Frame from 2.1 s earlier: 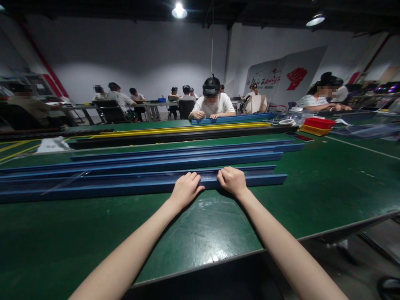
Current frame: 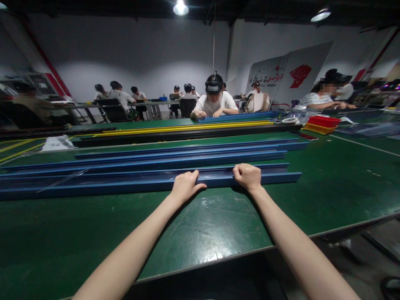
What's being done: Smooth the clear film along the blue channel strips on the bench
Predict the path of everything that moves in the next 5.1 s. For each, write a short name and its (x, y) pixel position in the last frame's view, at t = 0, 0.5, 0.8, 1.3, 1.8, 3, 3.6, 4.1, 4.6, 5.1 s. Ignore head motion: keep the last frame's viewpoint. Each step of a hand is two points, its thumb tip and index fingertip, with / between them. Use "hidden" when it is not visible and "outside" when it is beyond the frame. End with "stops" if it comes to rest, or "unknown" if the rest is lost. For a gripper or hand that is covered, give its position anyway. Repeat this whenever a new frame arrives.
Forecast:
long blue channel strip with clear film: (144, 182) (144, 182) (145, 182) (145, 182) (145, 182) (155, 180) (157, 181) (158, 181) (167, 180) (168, 181)
right hand: (236, 166)/(238, 174) (235, 166)/(236, 174) (231, 169)/(234, 178) (220, 177)/(221, 178) (215, 183)/(219, 179) (231, 179)/(236, 181) (220, 181)/(227, 180) (217, 180)/(224, 180) (228, 178)/(235, 180) (229, 179)/(235, 180)

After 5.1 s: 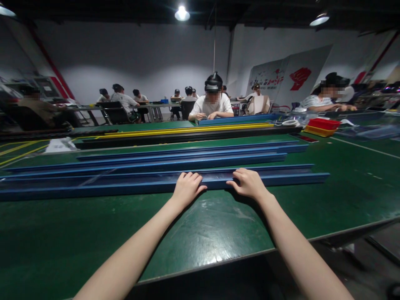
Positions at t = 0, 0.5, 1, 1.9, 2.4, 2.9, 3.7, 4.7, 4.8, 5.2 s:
long blue channel strip with clear film: (168, 182) (168, 182) (168, 183) (168, 183) (168, 183) (169, 183) (169, 183) (173, 182) (173, 183) (178, 182)
right hand: (228, 181)/(235, 182) (228, 181)/(235, 182) (228, 181)/(235, 182) (228, 181)/(235, 182) (228, 181)/(235, 182) (216, 185)/(220, 183) (217, 184)/(226, 181) (215, 183)/(224, 182) (216, 183)/(225, 182) (222, 182)/(230, 182)

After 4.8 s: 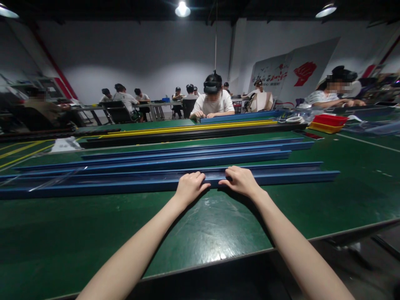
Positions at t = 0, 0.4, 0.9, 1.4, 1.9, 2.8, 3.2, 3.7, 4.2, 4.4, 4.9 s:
long blue channel strip with clear film: (176, 181) (181, 180) (190, 180) (190, 180) (189, 180) (189, 180) (192, 179) (197, 178) stops
right hand: (219, 181)/(228, 180) (225, 180)/(233, 180) (236, 179)/(244, 179) (235, 179)/(243, 180) (222, 183)/(228, 181) (221, 181)/(227, 181) (223, 181)/(230, 181) (232, 179)/(238, 180) stops

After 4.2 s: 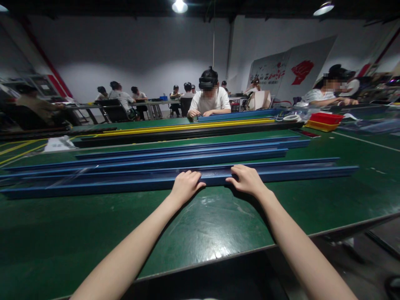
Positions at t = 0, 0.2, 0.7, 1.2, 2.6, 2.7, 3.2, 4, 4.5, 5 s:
long blue channel strip with clear film: (193, 178) (193, 178) (194, 178) (194, 178) (194, 177) (194, 178) (194, 177) (204, 176) stops
right hand: (228, 178)/(234, 178) (228, 179)/(234, 179) (228, 178)/(233, 178) (228, 178)/(233, 178) (228, 178)/(233, 178) (228, 178)/(233, 178) (218, 180)/(222, 179) (226, 177)/(232, 179) (231, 176)/(235, 177) (217, 181)/(222, 179)

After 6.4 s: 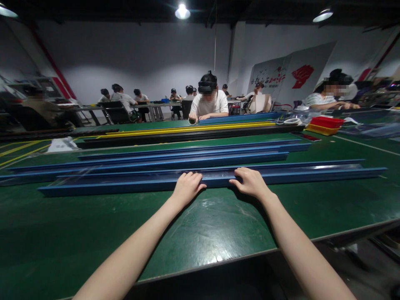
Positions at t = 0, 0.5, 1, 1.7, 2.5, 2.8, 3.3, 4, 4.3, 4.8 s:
long blue channel strip with clear film: (217, 178) (217, 178) (218, 178) (217, 178) (218, 178) (218, 178) (220, 177) (232, 177) stops
right hand: (231, 180)/(236, 181) (231, 180)/(237, 180) (231, 180)/(237, 180) (231, 179)/(236, 180) (231, 180)/(235, 178) (222, 182)/(226, 180) (220, 181)/(225, 181) (235, 179)/(238, 180) (228, 181)/(233, 180) (215, 182)/(221, 180)

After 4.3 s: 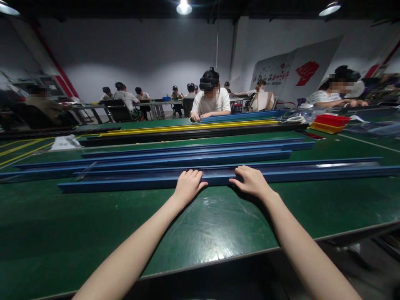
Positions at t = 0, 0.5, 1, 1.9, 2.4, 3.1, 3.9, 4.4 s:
long blue channel strip with clear film: (234, 175) (235, 175) (249, 175) stops
right hand: (231, 179)/(236, 179) (218, 180)/(224, 178) (231, 178)/(238, 178) (228, 179)/(230, 178) (219, 182)/(220, 177) (220, 180)/(220, 177) (221, 180)/(223, 180) (217, 182)/(218, 179)

